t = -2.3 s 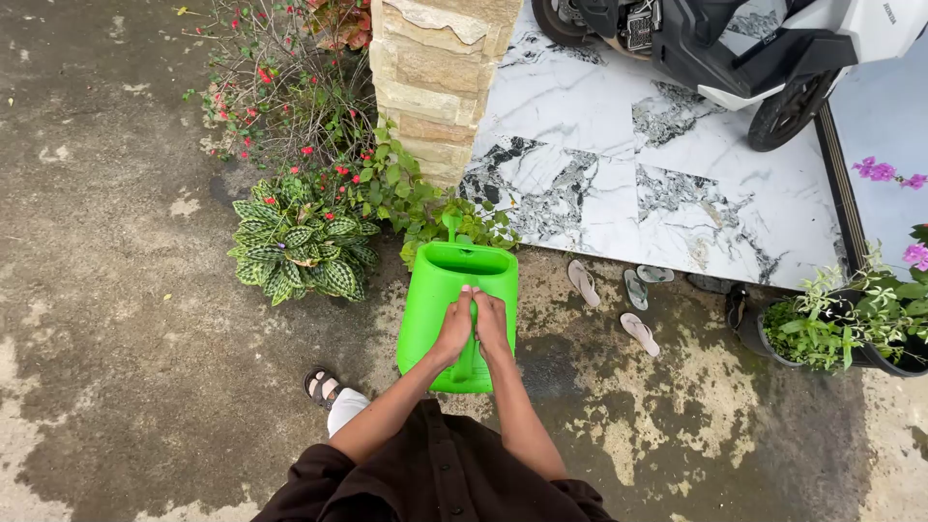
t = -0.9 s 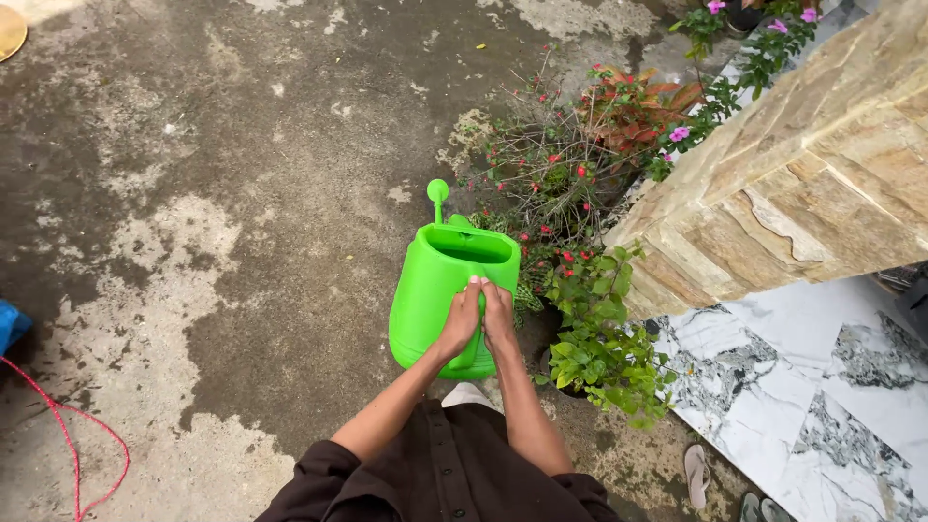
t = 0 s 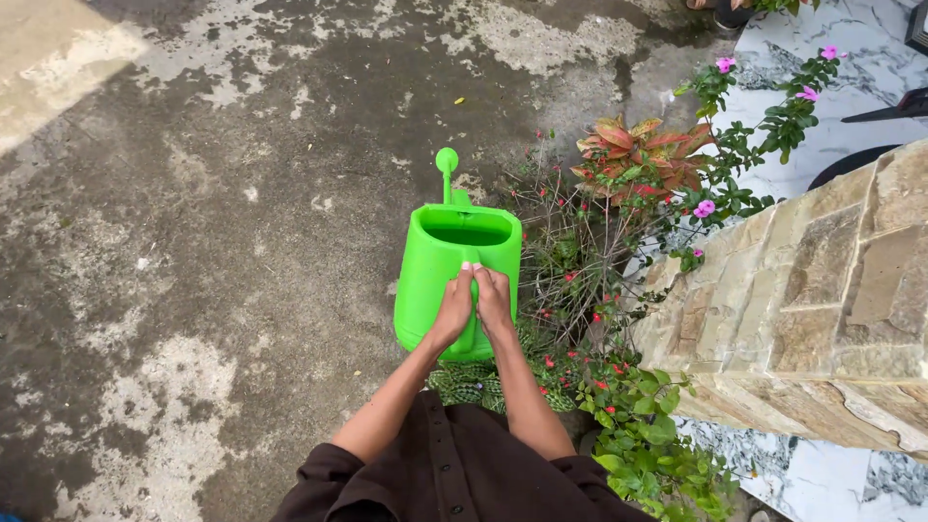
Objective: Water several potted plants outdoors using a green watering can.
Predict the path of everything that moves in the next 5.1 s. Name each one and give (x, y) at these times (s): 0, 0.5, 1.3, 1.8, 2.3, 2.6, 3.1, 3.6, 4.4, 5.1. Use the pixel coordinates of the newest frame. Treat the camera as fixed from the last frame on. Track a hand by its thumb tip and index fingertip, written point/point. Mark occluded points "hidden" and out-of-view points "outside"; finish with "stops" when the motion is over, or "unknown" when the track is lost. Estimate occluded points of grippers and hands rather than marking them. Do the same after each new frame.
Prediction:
green watering can: (458, 276) (467, 153) (569, 49) (613, 56) (627, 25) (630, 10) (598, 29) (555, 50) (557, 77) (568, 64)
left hand: (466, 265)/(486, 287) (476, 146)/(480, 174) (586, 40)/(587, 68) (631, 56)/(616, 81) (643, 23)/(631, 49) (647, 7)/(634, 36) (611, 25)/(597, 57) (563, 52)/(547, 82) (563, 79)/(540, 91) (579, 67)/(562, 96)
right hand: (478, 265)/(468, 280) (485, 145)/(472, 155) (592, 50)/(576, 55) (635, 58)/(619, 60) (643, 29)/(632, 31) (645, 17)/(633, 21) (607, 32)/(596, 31) (558, 53)/(549, 47) (553, 91)/(540, 80) (575, 68)/(566, 61)

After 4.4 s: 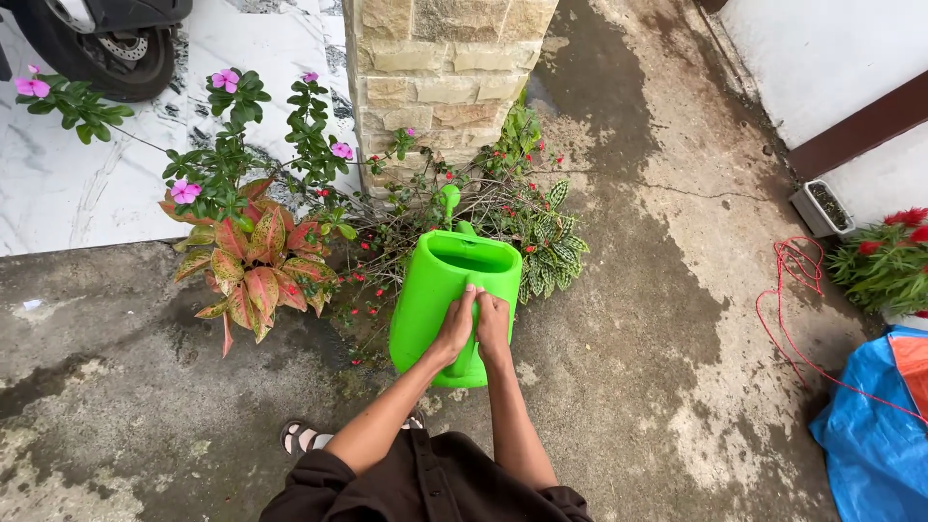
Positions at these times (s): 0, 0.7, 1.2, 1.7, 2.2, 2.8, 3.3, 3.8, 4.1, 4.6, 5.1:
green watering can: (455, 302) (413, 313) (345, 308) (279, 278) (259, 260) (246, 224) (245, 263) (210, 329) (211, 337) (309, 321) (299, 330)
left hand: (469, 286)/(489, 302) (420, 293)/(440, 297) (348, 287)/(373, 287) (285, 262)/(317, 266) (255, 239)/(288, 244) (247, 201)/(281, 207) (242, 240)/(280, 243) (203, 304)/(242, 300) (207, 307)/(246, 303) (306, 294)/(336, 294) (289, 308)/(317, 303)
right hand: (482, 289)/(477, 312) (432, 292)/(426, 310) (363, 284)/(357, 299) (300, 261)/(293, 284) (273, 239)/(269, 255) (260, 197)/(255, 212) (260, 237)/(256, 257) (225, 297)/(228, 316) (227, 300)/(225, 317) (321, 289)/(317, 304) (303, 301)/(306, 318)

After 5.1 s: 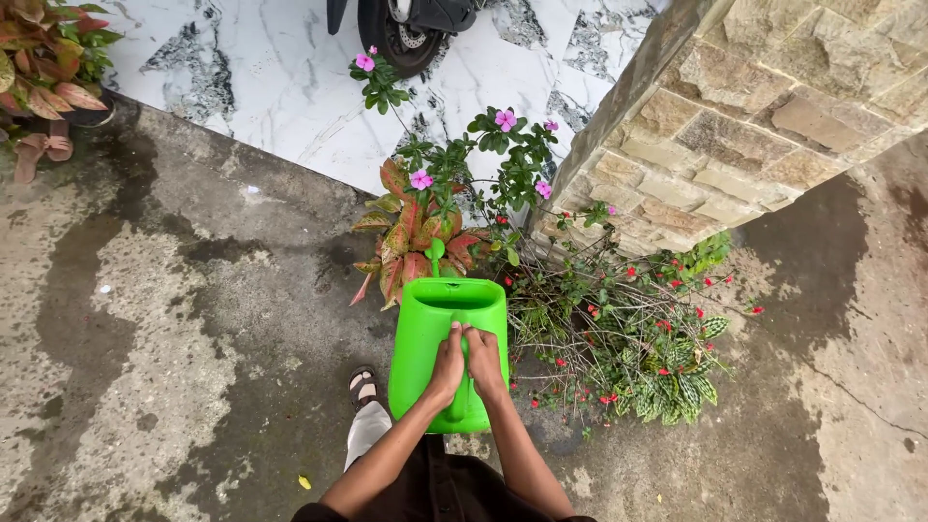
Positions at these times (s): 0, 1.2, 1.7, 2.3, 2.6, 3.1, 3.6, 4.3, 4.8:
green watering can: (450, 347) (397, 262) (379, 322) (376, 378) (360, 334) (357, 252) (341, 248) (338, 278) (423, 340)
left hand: (454, 325)/(471, 329) (407, 242)/(426, 257) (396, 307)/(418, 318) (389, 360)/(414, 368) (372, 314)/(396, 323) (366, 235)/(390, 250) (353, 227)/(377, 242) (355, 256)/(380, 275) (438, 331)/(458, 350)
right hand: (467, 325)/(460, 340) (418, 246)/(408, 261) (409, 310)/(397, 320) (403, 363)/(390, 378) (386, 317)/(376, 333) (382, 242)/(370, 254) (368, 233)/(355, 243) (369, 262)/(359, 269) (451, 336)/(438, 350)

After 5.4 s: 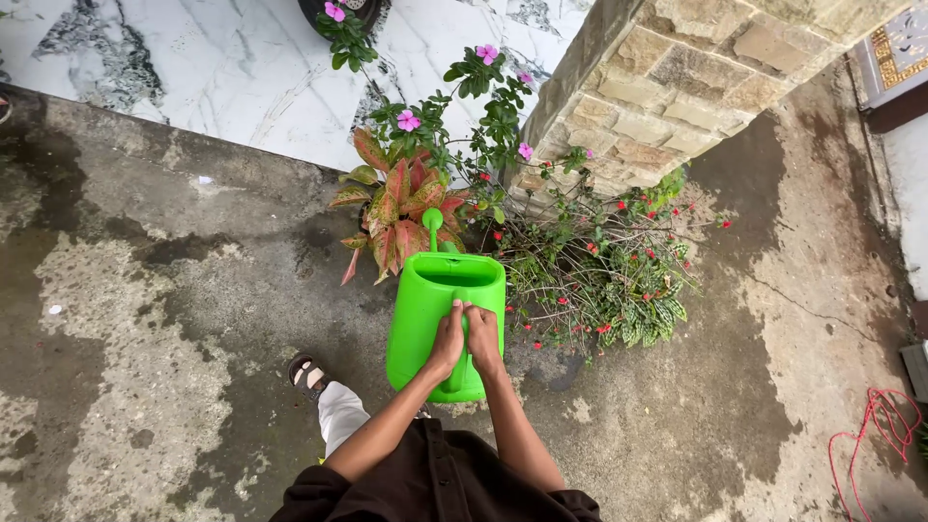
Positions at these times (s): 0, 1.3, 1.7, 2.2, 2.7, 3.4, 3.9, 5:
green watering can: (447, 319) (3, 180) outside outside outside outside outside outside
left hand: (456, 302)/(472, 307) outside/(47, 153) outside outside outside outside outside outside
right hand: (468, 303)/(462, 318) (7, 145)/(23, 167) outside outside outside outside outside outside

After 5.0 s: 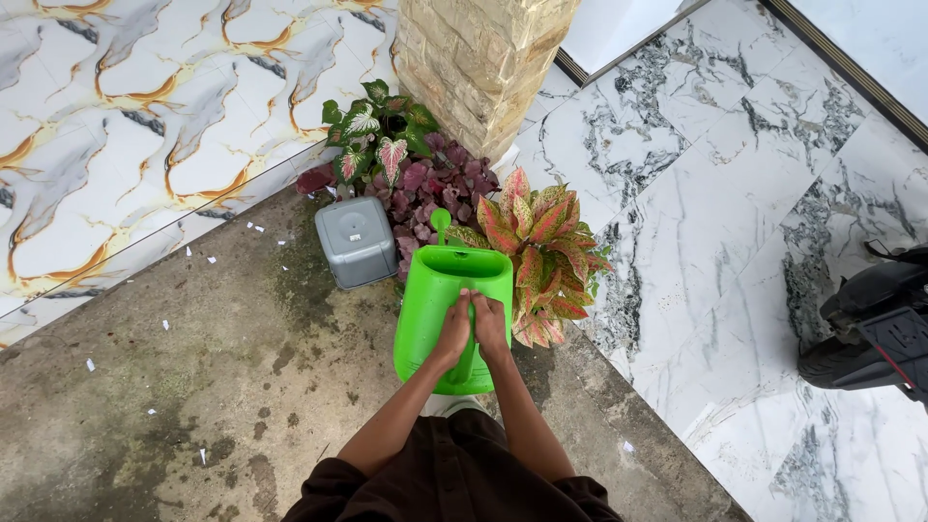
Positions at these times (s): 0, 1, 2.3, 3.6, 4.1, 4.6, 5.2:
green watering can: (454, 312) (431, 175) (333, 124) (397, 199) (412, 243) (382, 199) (308, 117)
left hand: (464, 290)/(484, 308) (437, 154)/(451, 181) (346, 105)/(359, 135) (411, 186)/(422, 215) (432, 225)/(442, 254) (399, 183)/(405, 211) (327, 97)/(345, 127)
right hand: (475, 290)/(465, 305) (447, 152)/(440, 170) (356, 109)/(345, 120) (422, 190)/(409, 203) (442, 228)/(429, 237) (407, 185)/(394, 194) (342, 109)/(330, 122)

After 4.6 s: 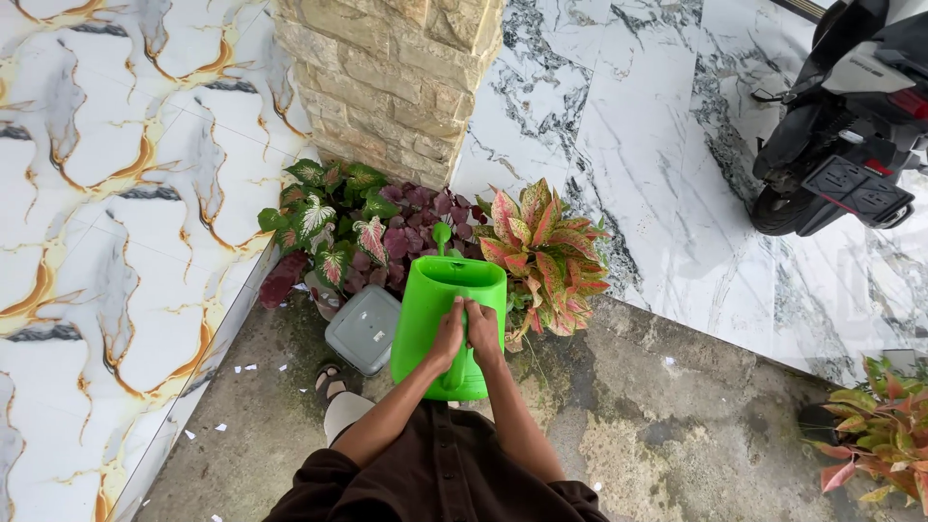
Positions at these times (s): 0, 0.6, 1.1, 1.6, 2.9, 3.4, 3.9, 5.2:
green watering can: (450, 320) (332, 282) (369, 295) (413, 293) (386, 293) (321, 288) (280, 249) (471, 281)
left hand: (458, 297)/(474, 318) (347, 256)/(375, 271) (385, 270)/(401, 298) (429, 266)/(449, 281) (390, 268)/(415, 278) (320, 257)/(351, 264) (288, 223)/(310, 250) (486, 270)/(498, 295)
right hand: (469, 297)/(456, 308) (364, 256)/(355, 273) (396, 273)/(382, 281) (441, 267)/(428, 283) (401, 262)/(400, 283) (335, 254)/(331, 274) (301, 220)/(296, 239) (499, 275)/(486, 290)

